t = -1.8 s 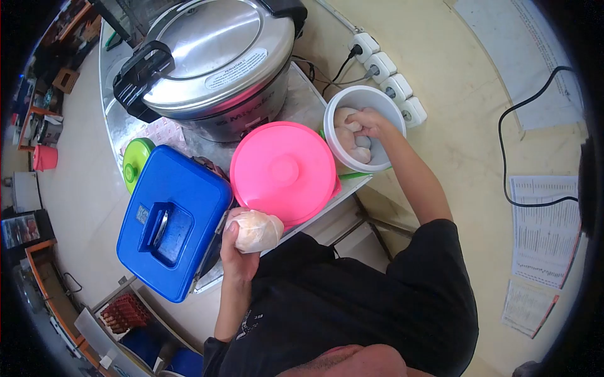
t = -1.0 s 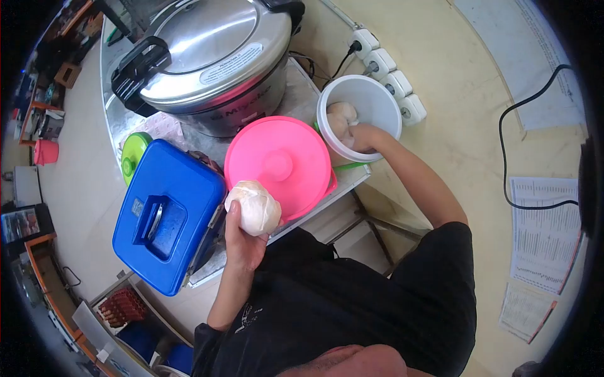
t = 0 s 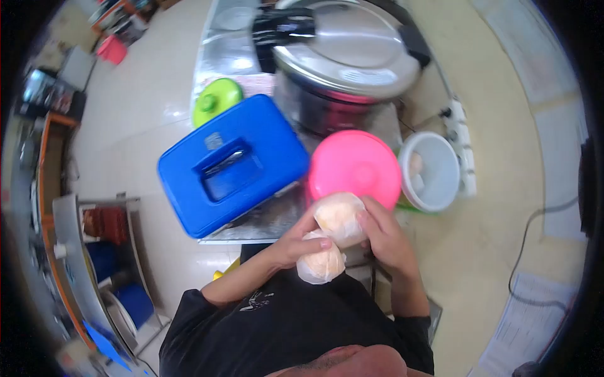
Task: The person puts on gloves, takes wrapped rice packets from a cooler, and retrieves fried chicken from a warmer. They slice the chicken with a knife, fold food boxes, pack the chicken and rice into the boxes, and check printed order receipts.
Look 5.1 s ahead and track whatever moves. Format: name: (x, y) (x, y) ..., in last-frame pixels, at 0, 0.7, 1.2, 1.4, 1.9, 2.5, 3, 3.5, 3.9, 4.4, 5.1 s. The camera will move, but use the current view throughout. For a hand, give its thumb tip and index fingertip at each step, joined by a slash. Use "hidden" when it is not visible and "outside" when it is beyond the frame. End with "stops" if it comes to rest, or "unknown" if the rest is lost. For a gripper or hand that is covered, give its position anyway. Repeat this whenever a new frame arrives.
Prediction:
wrapped rice packet: (321, 261) (134, 277) (109, 243) (107, 227) (110, 221) (95, 197) (99, 142) (98, 71) (125, 11) outside outside
wrapped rice packet: (340, 219) (137, 245) (112, 217) (110, 198) (114, 193) (103, 175) (111, 125) (115, 36) (146, 3) outside outside
round green lid: (216, 102) (205, 111) (131, 70) outside (430, 168) (446, 152) (446, 152) (446, 152) hidden hidden hidden
left hand: (329, 241)/(335, 194) (114, 266)/(134, 229) (94, 225)/(105, 205) (96, 208)/(105, 186) (98, 203)/(106, 184) (88, 180)/(102, 170) (101, 126)/(113, 121) (97, 66)/(104, 62) (124, 7)/(127, 6) outside outside
right hand: (355, 219)/(350, 208) (195, 107)/(187, 93) (138, 86)/(117, 81) outside (439, 163)/(446, 156) (65, 145)/(80, 122) (107, 120)/(114, 118) (115, 28)/(115, 32) outside outside outside

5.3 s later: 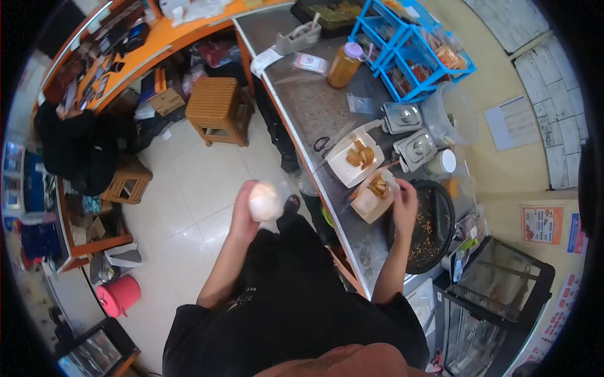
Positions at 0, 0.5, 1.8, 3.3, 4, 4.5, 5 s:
wrapped rice packet: (265, 203) (363, 145) hidden hidden hidden hidden hidden
left hand: (250, 184)/(260, 183) (325, 113)/(327, 101) (259, 65)/(272, 51) (236, 106)/(239, 113) (249, 112)/(246, 115) (248, 120)/(255, 121) (244, 117)/(246, 120)
right hand: (393, 190)/(397, 183) (359, 155)/(371, 135) (272, 62)/(276, 55) (292, 83)/(289, 76) (295, 71)/(295, 70) (326, 72)/(323, 66) (293, 76)/(287, 74)

